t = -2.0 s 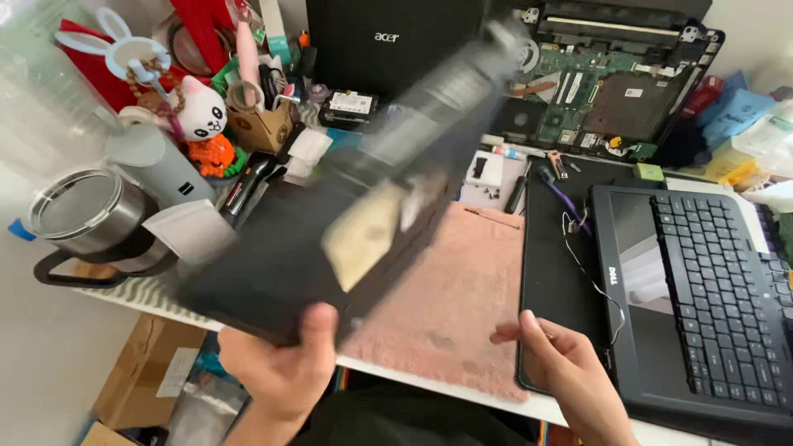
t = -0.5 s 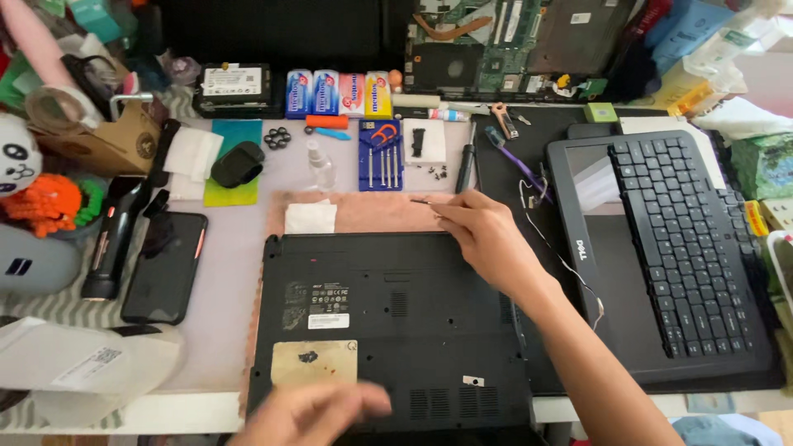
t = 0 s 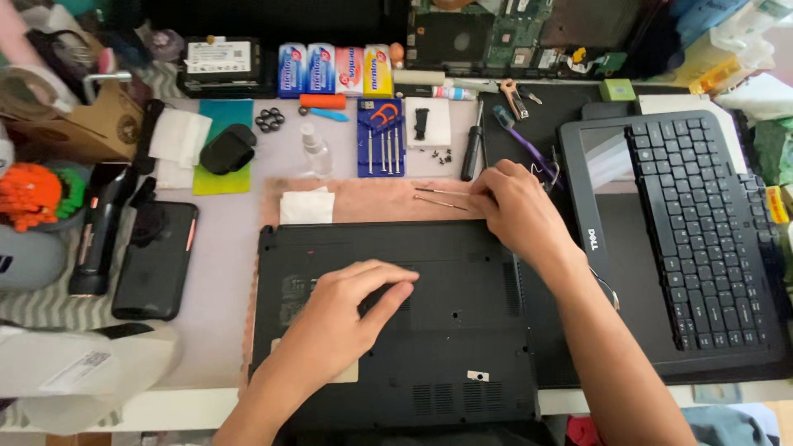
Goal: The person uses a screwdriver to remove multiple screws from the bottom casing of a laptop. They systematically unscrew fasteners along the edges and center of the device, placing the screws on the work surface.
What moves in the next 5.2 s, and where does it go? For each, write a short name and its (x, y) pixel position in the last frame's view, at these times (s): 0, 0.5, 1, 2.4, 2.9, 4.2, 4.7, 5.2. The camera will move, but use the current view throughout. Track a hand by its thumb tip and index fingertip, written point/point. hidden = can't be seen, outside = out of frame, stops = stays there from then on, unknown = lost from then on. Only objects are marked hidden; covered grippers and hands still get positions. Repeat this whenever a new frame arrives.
small silver precision screwdriver: (444, 192) (547, 221) (554, 215) (527, 214) (523, 222) hidden hidden hidden
left hand: (407, 287)/(419, 282) (467, 238)/(475, 222) (474, 222)/(482, 215) (468, 228)/(478, 219) (470, 229)/(479, 222) (476, 228)/(487, 221) (473, 229)/(485, 222) (473, 231)/(480, 224)
right hand: (474, 198)/(478, 199) (551, 214)/(557, 210) (558, 212)/(575, 212) (537, 223)/(517, 207) (526, 216)/(540, 220) (526, 217)/(517, 219) (527, 223)/(521, 226) (517, 226)/(501, 220)

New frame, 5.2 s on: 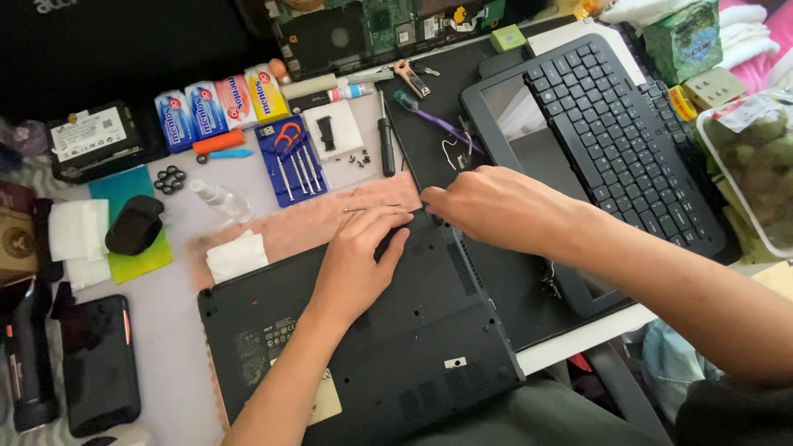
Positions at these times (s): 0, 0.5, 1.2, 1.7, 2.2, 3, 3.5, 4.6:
left hand: (408, 227)/(414, 217) (406, 232)/(414, 218) (409, 233)/(414, 223) (408, 232)/(413, 223) (406, 233)/(415, 221) (407, 232)/(416, 219) (406, 232)/(416, 220) (342, 239)/(354, 246)
right hand: (451, 207)/(436, 204) (480, 211)/(444, 224) (448, 216)/(446, 216) (464, 216)/(438, 221) (454, 216)/(443, 210) (444, 220)/(435, 211) (460, 207)/(451, 209) (458, 221)/(457, 214)

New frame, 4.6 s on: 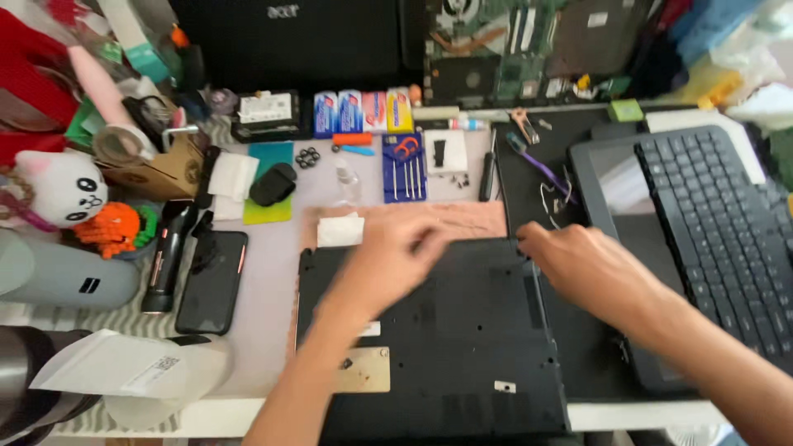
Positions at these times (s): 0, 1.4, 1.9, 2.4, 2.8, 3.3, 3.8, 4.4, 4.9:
small silver precision screwdriver: hidden hidden hidden hidden hidden (579, 236) (582, 241) (574, 230) (556, 223)
small dark magnetic ring: (336, 149) hidden hidden hidden (534, 226) (539, 226) (546, 226) (547, 230) hidden
left hand: (444, 233)/(451, 242) (343, 152)/(333, 147) (337, 157)/(335, 152) (354, 139)/(353, 129) (526, 235)/(539, 220) (538, 240)/(548, 241) (544, 225)/(557, 223) (540, 232)/(549, 226) (536, 235)/(548, 232)
right hand: (540, 255)/(541, 249) (534, 246)/(537, 248) (551, 255)/(534, 258) (526, 255)/(534, 248) (548, 256)/(539, 245) (572, 239)/(579, 233) (578, 239)/(585, 237) (572, 228)/(577, 222) (558, 224)/(551, 214)

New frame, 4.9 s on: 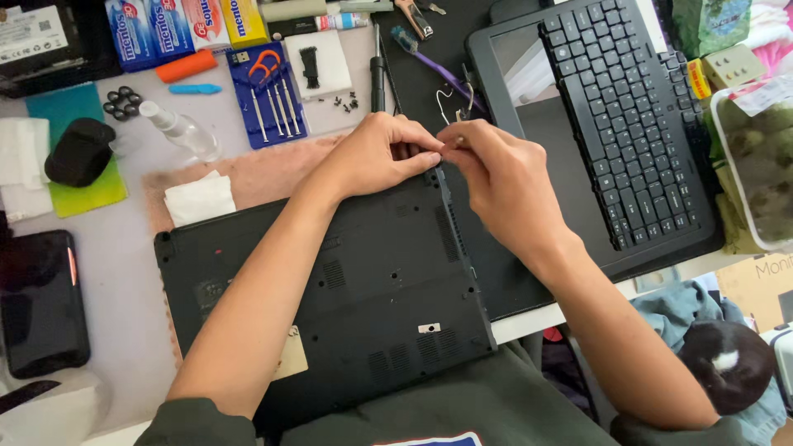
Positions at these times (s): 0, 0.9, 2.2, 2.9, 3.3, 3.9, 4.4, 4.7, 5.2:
small silver precision screwdriver: (451, 145) (443, 143) hidden hidden hidden (500, 161) (464, 157) hidden hidden
left hand: (435, 159)/(448, 153) (434, 163)/(446, 153) (432, 162)/(439, 159) (432, 161)/(440, 156) (436, 163)/(450, 156) (443, 166)/(457, 170) (437, 146)/(450, 139) (434, 158)/(445, 151) (435, 160)/(439, 165)
right hand: (454, 146)/(443, 135) (446, 148)/(436, 132) (459, 152)/(458, 161) (470, 153)/(460, 166) (476, 157)/(476, 164) (509, 162)/(492, 151) (472, 153)/(467, 154) (454, 152)/(450, 157) (448, 155)/(449, 162)

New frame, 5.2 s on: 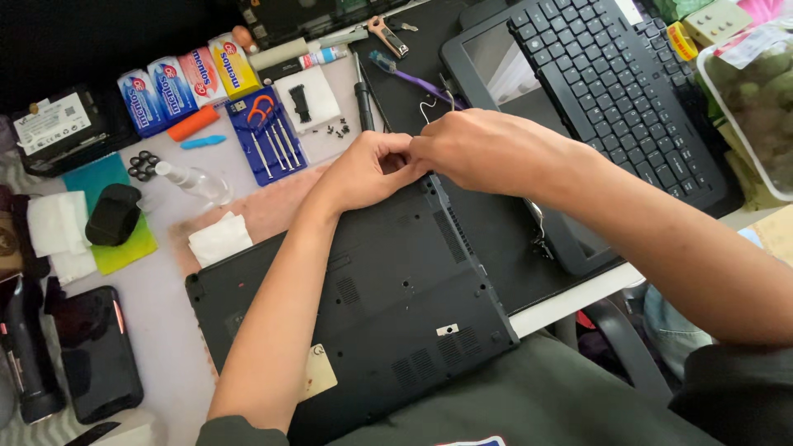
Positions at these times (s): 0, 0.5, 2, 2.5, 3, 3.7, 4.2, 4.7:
left hand: (428, 167)/(433, 171) (429, 163)/(428, 170) (427, 162)/(435, 148) (424, 165)/(433, 154) (423, 176)/(427, 166) (430, 181)/(432, 160) stops
right hand: (440, 160)/(442, 167) (444, 158)/(438, 171) (445, 164)/(436, 165) (431, 177)/(441, 181) (448, 181)/(412, 190) (429, 181)/(431, 188) (437, 166)/(452, 173) (426, 176)/(435, 185)

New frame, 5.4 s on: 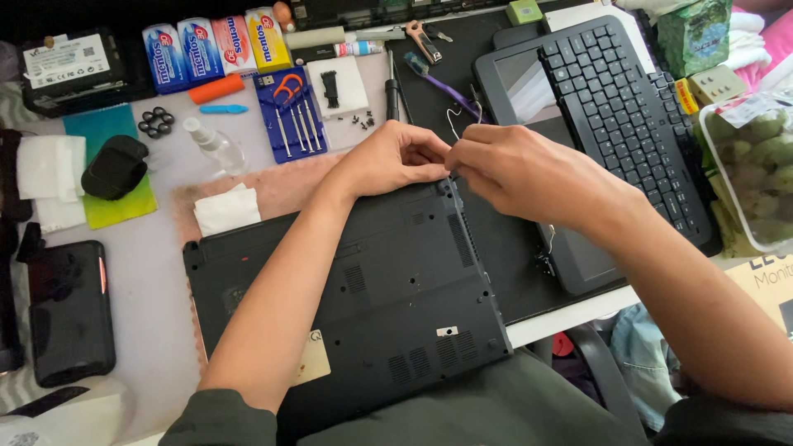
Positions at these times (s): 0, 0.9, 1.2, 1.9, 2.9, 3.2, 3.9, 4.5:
small silver precision screwdriver: hidden hidden (550, 197) (527, 216) (502, 160) (478, 166) (464, 165) (461, 161)
small dark magnetic ring: hidden hidden (480, 152) hidden (443, 161) stops
left hand: (451, 175)/(460, 158) (477, 167)/(483, 158) (478, 159)/(485, 151) (466, 188)/(474, 184) (440, 165)/(447, 157) stops
right hand: (464, 169)/(471, 177) (561, 181)/(552, 172) (565, 203)/(551, 193) (531, 216)/(523, 199) (497, 151)/(492, 166) (471, 162)/(477, 172) (456, 170)/(457, 164) (458, 170)/(457, 163)

